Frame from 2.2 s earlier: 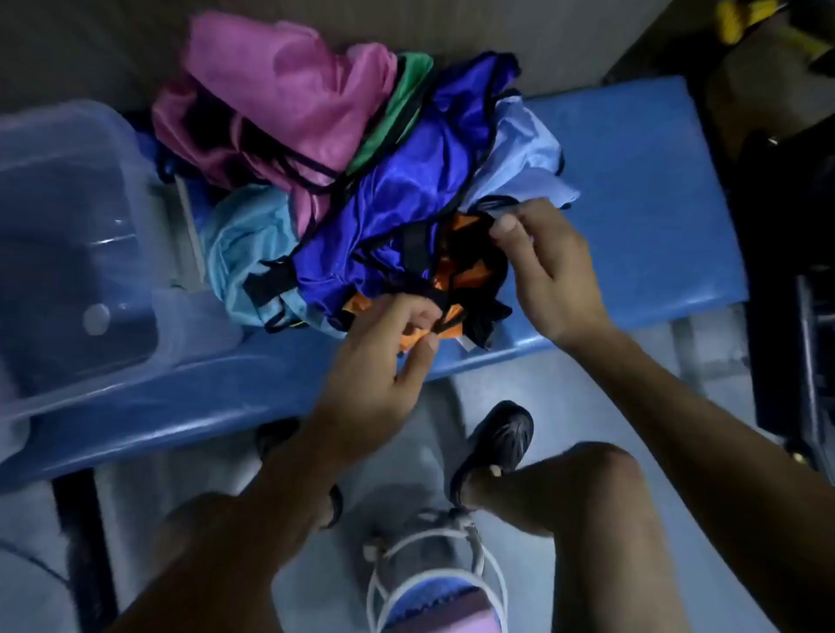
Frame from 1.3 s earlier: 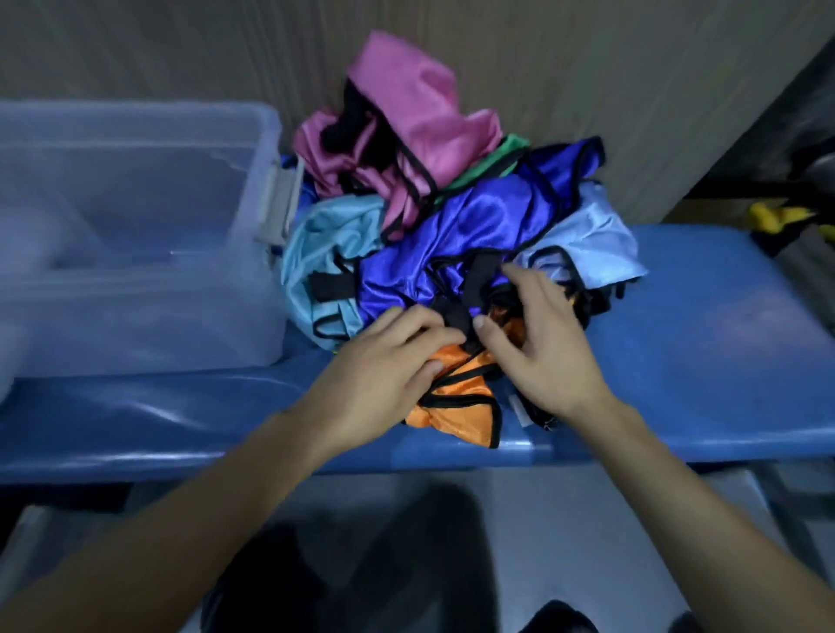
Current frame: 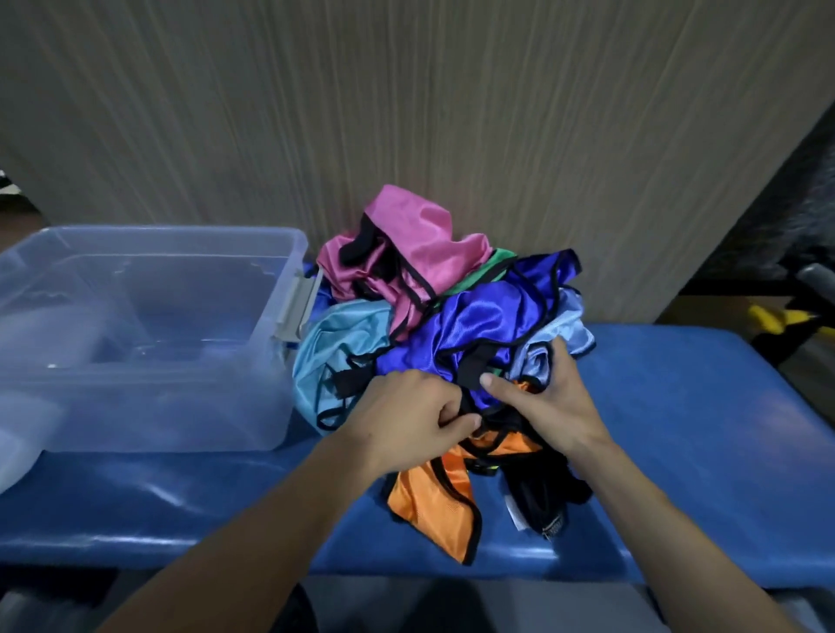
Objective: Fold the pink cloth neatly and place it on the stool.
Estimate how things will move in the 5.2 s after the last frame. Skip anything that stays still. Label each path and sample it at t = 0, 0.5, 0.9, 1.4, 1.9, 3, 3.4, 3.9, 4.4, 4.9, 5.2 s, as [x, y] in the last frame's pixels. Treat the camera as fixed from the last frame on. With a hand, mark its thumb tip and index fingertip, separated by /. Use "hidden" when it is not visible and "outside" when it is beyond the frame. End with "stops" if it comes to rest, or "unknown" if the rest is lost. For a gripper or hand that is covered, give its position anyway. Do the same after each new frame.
pink cloth with black trim: [402, 251] [402, 251] [432, 231] [524, 293] [641, 371] [556, 391] [583, 397] [614, 382] [569, 395] [550, 415] [572, 421]
left hand: [475, 410]/[429, 416] [429, 301]/[434, 288] [378, 167]/[386, 147] unknown
right hand: [483, 382]/[531, 334] [470, 431]/[505, 374] [484, 477]/[568, 336] [648, 393]/[714, 297] [734, 442]/[742, 440] [598, 430]/[589, 417] [676, 463]/[653, 467] [689, 520]/[677, 390] [622, 475]/[623, 429] [652, 386]/[667, 440] [674, 388]/[675, 440]

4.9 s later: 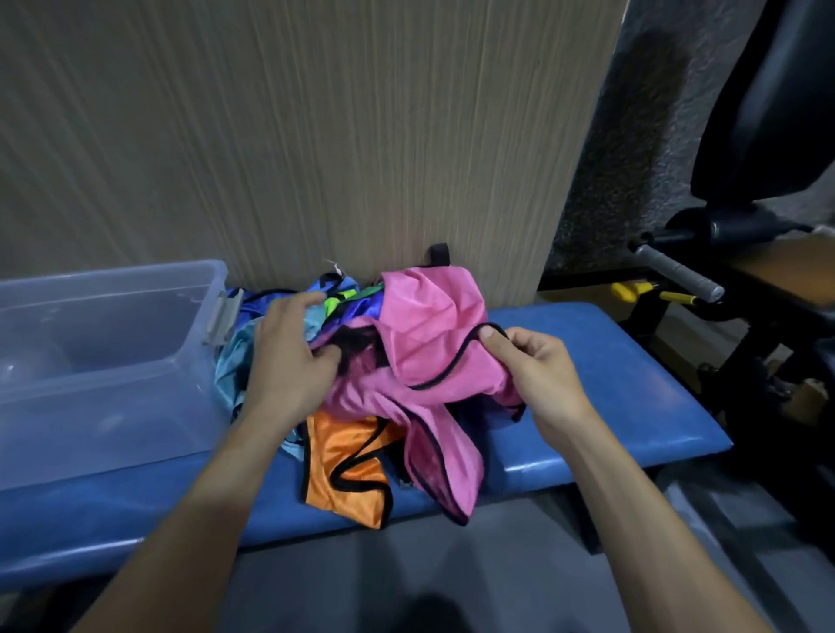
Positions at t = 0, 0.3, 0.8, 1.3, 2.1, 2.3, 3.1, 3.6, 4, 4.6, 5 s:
pink cloth with black trim: [428, 365] [438, 364] [410, 381] [403, 393] [416, 409] [414, 409] [386, 348] [420, 154] [440, 311] [389, 372] [351, 338]
left hand: [328, 345]/[332, 304] [435, 409]/[436, 362] [376, 315]/[387, 333] [367, 303]/[352, 338] [432, 328]/[447, 327] [426, 332]/[455, 330] [350, 120]/[395, 127] outside [378, 102]/[416, 74] [314, 10]/outside outside
right hand: [484, 329]/[495, 362] [487, 323]/[496, 358] [484, 368]/[507, 345] [481, 391]/[478, 384] [436, 355]/[447, 352] [438, 347]/[458, 346] [422, 282]/[464, 339] unknown

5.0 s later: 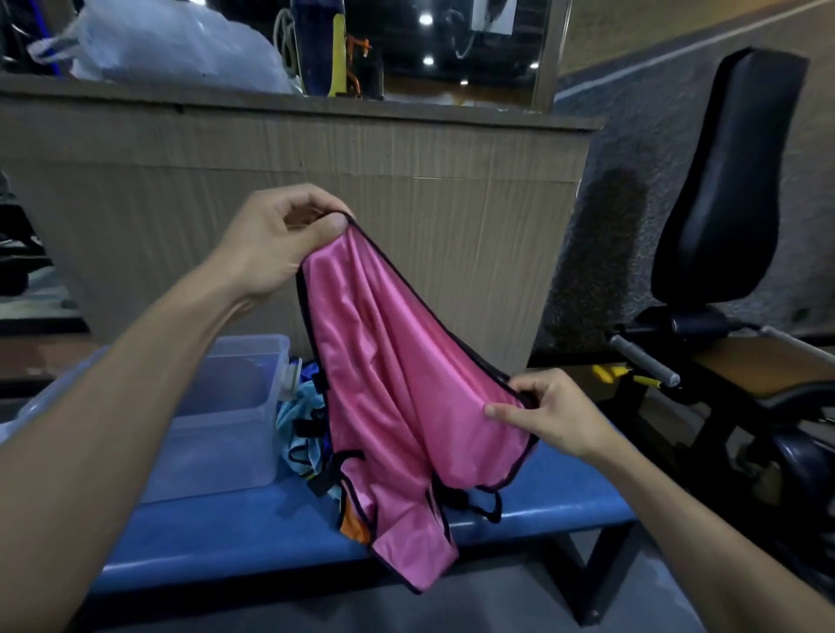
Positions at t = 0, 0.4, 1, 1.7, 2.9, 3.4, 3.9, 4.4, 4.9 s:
pink cloth with black trim: [404, 398] [415, 409] [411, 412] [423, 229] [397, 407] [368, 413] [372, 424] [450, 432] [458, 432]
left hand: [344, 225]/[350, 220] [331, 315]/[343, 309] [345, 323]/[332, 336] outside [279, 249]/[304, 244] [283, 224]/[299, 221] [286, 221]/[304, 218] [300, 300]/[311, 302] [317, 300]/[333, 284]
right hand: [486, 405]/[502, 417] [547, 341]/[556, 343] [586, 295]/[578, 312] [729, 188]/[690, 178] [552, 308]/[547, 291] [525, 346]/[527, 335] [512, 326]/[530, 333] [591, 272]/[587, 261] [613, 272]/[610, 269]

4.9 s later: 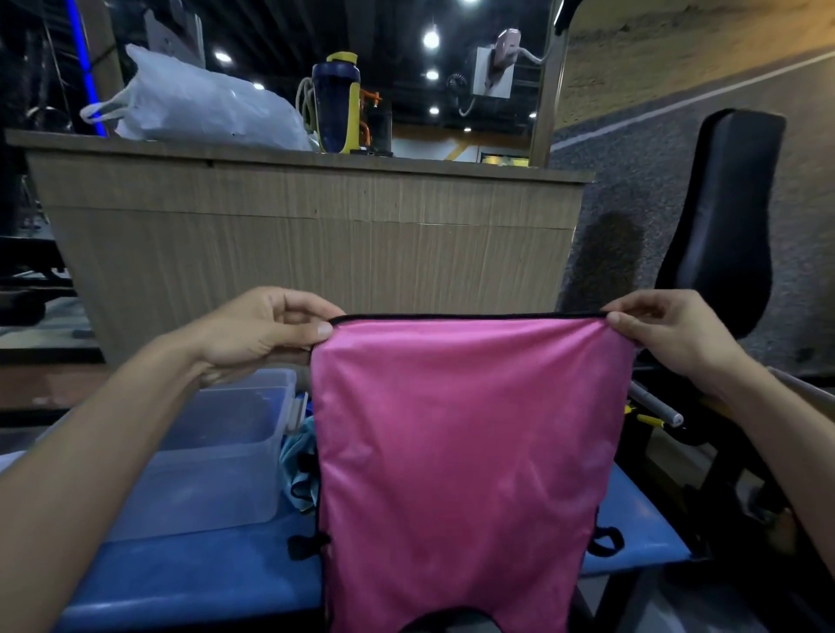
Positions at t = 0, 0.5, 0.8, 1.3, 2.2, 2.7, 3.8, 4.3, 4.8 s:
pink cloth with black trim: [459, 470] [460, 469] [448, 476] [443, 527] [435, 546] [435, 535] [437, 536] [508, 516] [521, 531]
left hand: [329, 340]/[344, 326] [338, 350]/[324, 356] [346, 325]/[332, 332] [463, 385]/[455, 393] [446, 384]/[465, 392] [466, 390]/[457, 378] [445, 386]/[470, 379] [441, 437]/[432, 404] [495, 510]/[483, 461]
right hand: [606, 316]/[603, 313] [629, 343]/[617, 352] [596, 362]/[586, 374] [465, 398]/[461, 401] [451, 383]/[465, 390] [474, 393]/[457, 388] [455, 380]/[461, 384] [527, 362]/[519, 358] [526, 357]/[518, 354]

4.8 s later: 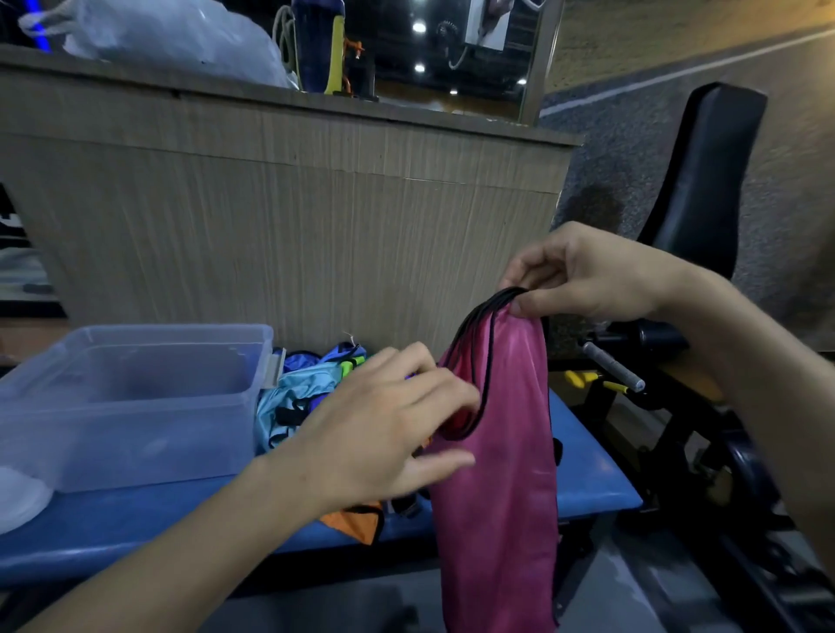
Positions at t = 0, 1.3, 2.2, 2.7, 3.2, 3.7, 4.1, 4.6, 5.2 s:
pink cloth with black trim: [498, 470] [450, 454] [391, 444] [451, 452] [413, 463] [581, 388] [427, 410] [394, 434] [426, 433]
left hand: [474, 450]/[465, 406] [396, 275]/[363, 297] [421, 253]/[401, 262] [401, 283]/[386, 280] [453, 282]/[438, 310] [511, 243]/[518, 266] [318, 334]/[320, 353] [327, 390]/[338, 371] [422, 421]/[419, 404]
right hand: [511, 308]/[503, 305] [507, 303]/[490, 285] [504, 319]/[509, 324] [508, 282]/[504, 277] [513, 333]/[510, 335] [593, 211]/[591, 210] [382, 300]/[373, 303] [325, 342]/[321, 330] [525, 433]/[521, 421]

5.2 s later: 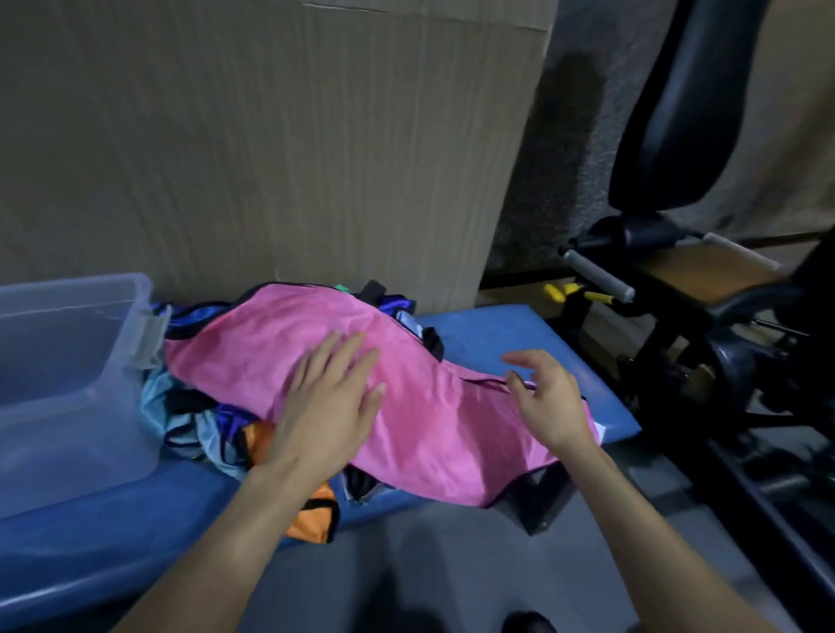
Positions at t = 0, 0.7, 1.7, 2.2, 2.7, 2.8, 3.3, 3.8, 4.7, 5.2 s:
pink cloth with black trim: [385, 398] [364, 391] [371, 387] [367, 383] [368, 384] [370, 384] [364, 382] [376, 385] stops
left hand: [377, 386]/[372, 359] [472, 437]/[460, 418] [559, 390]/[560, 386] [554, 385]/[551, 369] [557, 389]/[536, 391] [539, 389]/[513, 392] [502, 380]/[479, 378] [553, 383]/[556, 358] [550, 356]/[551, 371] [565, 373]/[570, 373]
right hand: [512, 377]/[505, 362] [581, 382]/[586, 392] [573, 380]/[575, 396] [584, 376]/[582, 394] [596, 371]/[593, 387] [601, 373]/[597, 392] [604, 379]/[597, 388] [588, 372]/[582, 379] [565, 429]/[586, 428] [573, 388]/[576, 393]

